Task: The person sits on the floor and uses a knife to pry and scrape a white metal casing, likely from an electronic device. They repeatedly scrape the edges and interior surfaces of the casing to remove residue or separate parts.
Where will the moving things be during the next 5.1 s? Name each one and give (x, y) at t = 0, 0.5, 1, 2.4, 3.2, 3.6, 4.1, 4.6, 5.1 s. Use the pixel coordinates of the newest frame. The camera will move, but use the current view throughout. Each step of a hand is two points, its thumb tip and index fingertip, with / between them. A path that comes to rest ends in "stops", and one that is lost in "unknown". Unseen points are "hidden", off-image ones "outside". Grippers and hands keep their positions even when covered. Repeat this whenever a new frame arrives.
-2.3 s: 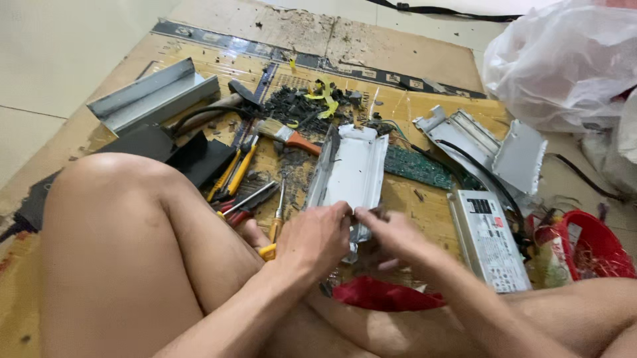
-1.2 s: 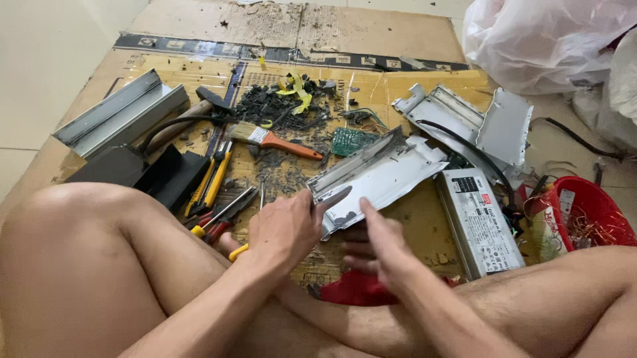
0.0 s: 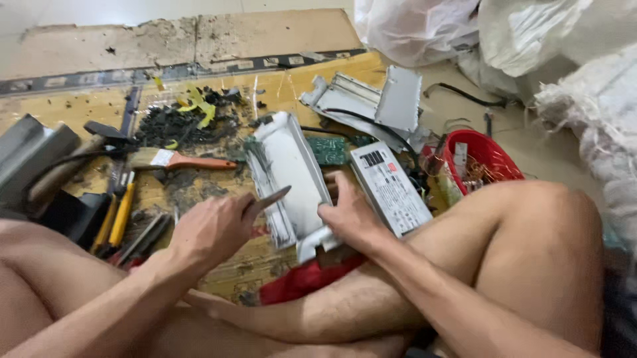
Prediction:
white metal casing: (291, 184) (290, 178) (292, 177) (287, 176) (284, 175) (277, 179) stops
yellow-handled knife: (227, 221) (228, 214) (214, 222) (215, 227) (204, 220) (193, 188) (212, 198) (210, 197) (206, 197)
left hand: (257, 210)/(244, 221) (264, 202)/(255, 218) (255, 221)/(242, 232) (259, 221)/(249, 233) (244, 216)/(239, 227) (256, 185)/(235, 196) (270, 200)/(257, 203) (258, 198)/(248, 204) (257, 203)/(242, 206)
right hand: (318, 209)/(320, 186) (313, 224)/(328, 212) (313, 222)/(331, 212) (313, 207)/(325, 202) (312, 208)/(321, 204) (310, 199)/(308, 180) (321, 202)/(308, 172) (312, 203)/(301, 173) (314, 203)/(301, 174)

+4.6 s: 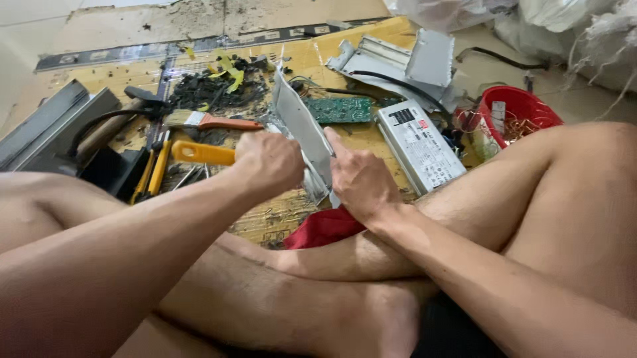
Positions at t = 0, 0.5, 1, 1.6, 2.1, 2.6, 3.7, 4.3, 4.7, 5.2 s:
white metal casing: (302, 139) (304, 139) (301, 139) (311, 133) (310, 135) (324, 117) (348, 153) (355, 156) stops
yellow-handled knife: (242, 159) (238, 161) (237, 172) (249, 200) (248, 200) (218, 189) (214, 184) (225, 173) (248, 167) (244, 176)
left hand: (286, 162)/(277, 169) (285, 169)/(271, 172) (299, 165)/(279, 174) (310, 175)/(289, 190) (303, 187)/(284, 202) (276, 166)/(265, 178) (261, 162)/(255, 173) (268, 158)/(263, 166) (279, 154)/(276, 162) (287, 160)/(279, 168)
right hand: (338, 161)/(328, 132) (341, 162)/(328, 134) (338, 158)/(325, 131) (342, 155)/(353, 148) (330, 156)/(346, 167) (325, 154)/(348, 165) (256, 184)/(269, 202) (334, 188)/(327, 178) stops

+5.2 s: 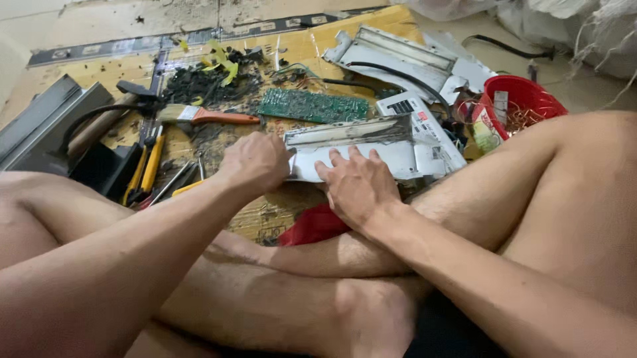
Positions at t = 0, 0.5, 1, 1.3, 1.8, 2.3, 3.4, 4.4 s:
yellow-handled knife: (237, 172) (233, 160) (229, 161) (232, 170) (237, 170) (231, 165) (221, 170) (204, 173)
left hand: (282, 154)/(273, 163) (273, 152)/(268, 154) (274, 149)/(268, 155) (276, 155)/(271, 164) (286, 153)/(276, 166) (279, 152)/(271, 160) (273, 158)/(261, 167) (275, 163)/(262, 173)

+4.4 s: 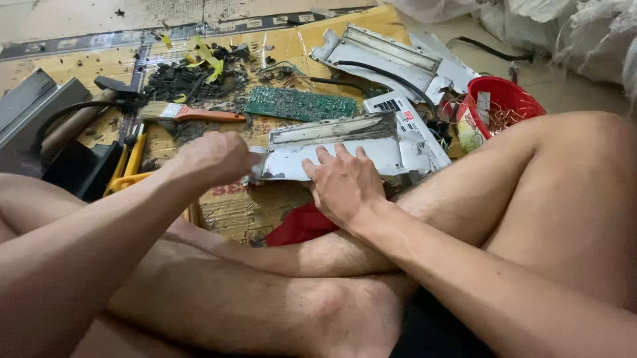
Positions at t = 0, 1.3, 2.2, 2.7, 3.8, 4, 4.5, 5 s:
yellow-handled knife: (187, 171) (194, 171) (197, 163) (184, 162) (187, 168) stops
left hand: (262, 161)/(249, 171) (264, 158)/(251, 167) (263, 160)/(251, 166) (258, 161)/(237, 173) (238, 160)/(233, 175) (243, 160)/(237, 177) stops

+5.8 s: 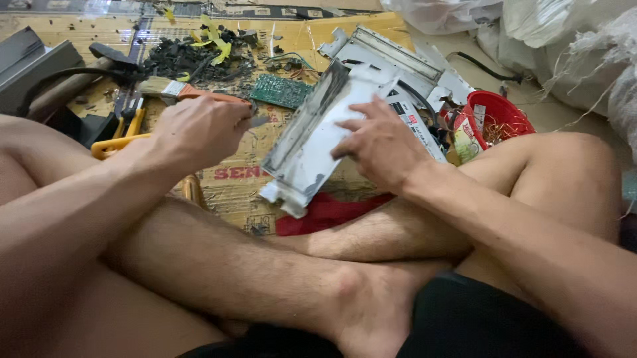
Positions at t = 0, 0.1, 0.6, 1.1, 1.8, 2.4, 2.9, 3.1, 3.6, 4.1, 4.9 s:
white metal casing: (326, 134) (322, 144) (335, 133) (326, 129) (325, 128) (325, 128) (322, 120) (317, 120) (301, 124) (308, 121) (310, 122)
yellow-handled knife: (179, 136) (184, 140) (204, 141) (224, 156) (215, 155) (210, 152) (219, 161) (216, 162) (216, 161) (217, 164) (211, 163)
left hand: (247, 122)/(245, 126) (252, 128)/(246, 135) (263, 138)/(251, 151) (290, 162)/(269, 174) (281, 156)/(265, 168) (275, 151)/(261, 166) (278, 153)/(269, 165) (280, 160)/(265, 174) (291, 144)/(273, 163) (282, 170)/(263, 177) (274, 162)/(257, 174)
right hand: (343, 148)/(334, 161) (368, 133)/(356, 137) (352, 148)/(361, 150) (353, 155)/(354, 128) (355, 154)/(352, 129) (349, 155)/(352, 130) (347, 147)/(355, 130) (346, 137)/(350, 127) (328, 142)/(327, 130) (331, 149)/(339, 150) (333, 148)/(343, 149)

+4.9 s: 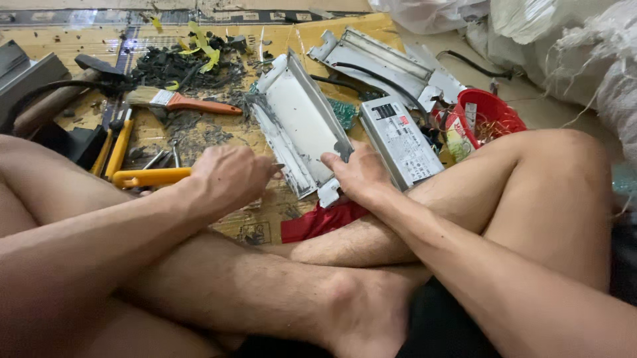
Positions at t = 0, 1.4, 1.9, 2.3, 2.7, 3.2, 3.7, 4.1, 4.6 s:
left hand: (263, 170)/(248, 183) (267, 189)/(251, 199) (271, 178)/(254, 192) (265, 183)/(251, 194) (274, 184)/(258, 192) (275, 184)/(257, 192) (279, 189)/(260, 199) (278, 184)/(257, 193) (269, 184)/(254, 193)
right hand: (323, 153)/(334, 153) (321, 155)/(346, 157) (322, 152)/(348, 157) (321, 152)/(351, 155) (324, 154)/(352, 158) (316, 156)/(347, 160) (330, 152)/(356, 159) (335, 152)/(357, 164) (339, 153)/(360, 164)

